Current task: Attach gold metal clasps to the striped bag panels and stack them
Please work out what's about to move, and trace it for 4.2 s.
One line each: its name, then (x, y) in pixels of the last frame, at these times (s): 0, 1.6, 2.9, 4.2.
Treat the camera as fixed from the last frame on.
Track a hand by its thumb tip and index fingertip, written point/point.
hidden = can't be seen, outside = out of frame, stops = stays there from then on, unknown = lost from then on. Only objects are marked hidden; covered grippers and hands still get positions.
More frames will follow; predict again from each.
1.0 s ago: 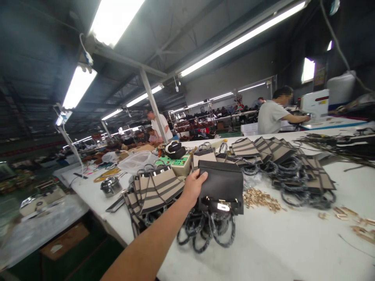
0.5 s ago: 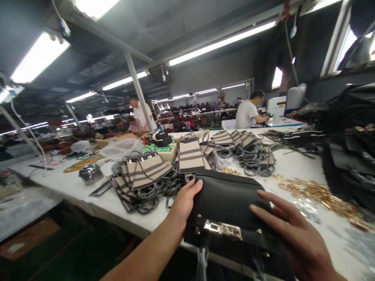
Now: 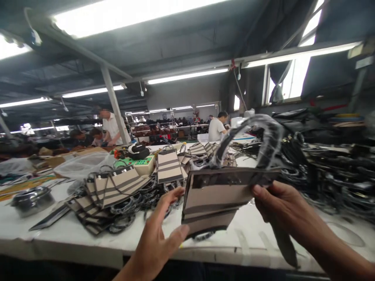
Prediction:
black and beige striped bag panel: (221, 199) (212, 271) (196, 263) (196, 261)
hand tool with wrapped handle: (284, 240) outside hidden hidden
left hand: (184, 221)/(180, 195) (227, 242)/(229, 227) (224, 244)/(223, 227) (224, 244)/(223, 228)
right hand: (251, 189)/(262, 214) outside (232, 232)/(225, 224) unknown

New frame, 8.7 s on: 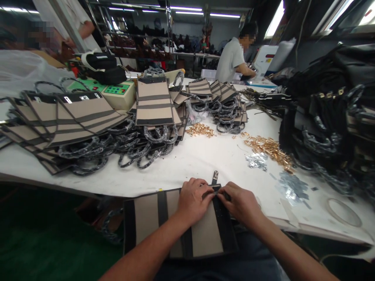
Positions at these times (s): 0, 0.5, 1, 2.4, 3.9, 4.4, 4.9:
black and beige striped bag panel: (179, 223) (175, 222) (178, 220) (179, 224) hidden hidden (181, 237)
right hand: (220, 194)/(219, 196) (224, 189)/(221, 189) (250, 160)/(251, 160) (221, 206)/(224, 210) unknown

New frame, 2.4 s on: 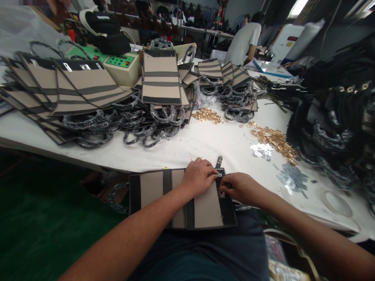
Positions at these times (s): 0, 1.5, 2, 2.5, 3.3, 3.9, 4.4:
black and beige striped bag panel: (182, 199) hidden hidden (184, 209) stops
hand tool with wrapped handle: hidden hidden hidden (227, 174) (219, 170) (224, 165) (221, 168)

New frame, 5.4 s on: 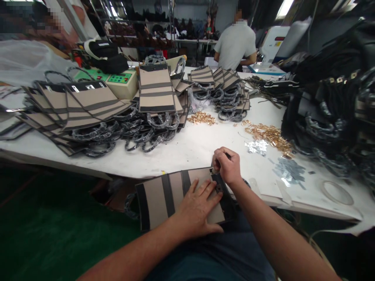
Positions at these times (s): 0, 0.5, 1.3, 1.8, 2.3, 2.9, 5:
hand tool with wrapped handle: (221, 162) (227, 171) (234, 184) (222, 186) (210, 190) (215, 185) hidden

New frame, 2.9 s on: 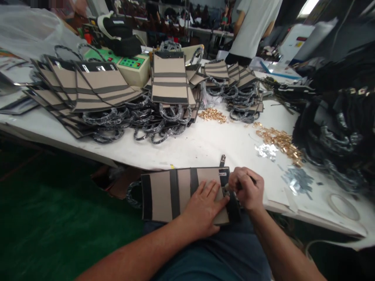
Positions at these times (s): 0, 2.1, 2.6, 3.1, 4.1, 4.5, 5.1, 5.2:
black and beige striped bag panel: (187, 195) hidden hidden (299, 269) (247, 207) (248, 204) (248, 217) (248, 218)
hand tool with wrapped handle: (233, 185) hidden hidden hidden (238, 178) (230, 177) (224, 178) (221, 179)
narrow silver backing plate: (223, 174) hidden hidden hidden (214, 201) (214, 200) (213, 206) (213, 207)
square silver backing plate: (227, 193) hidden hidden hidden (221, 187) stops

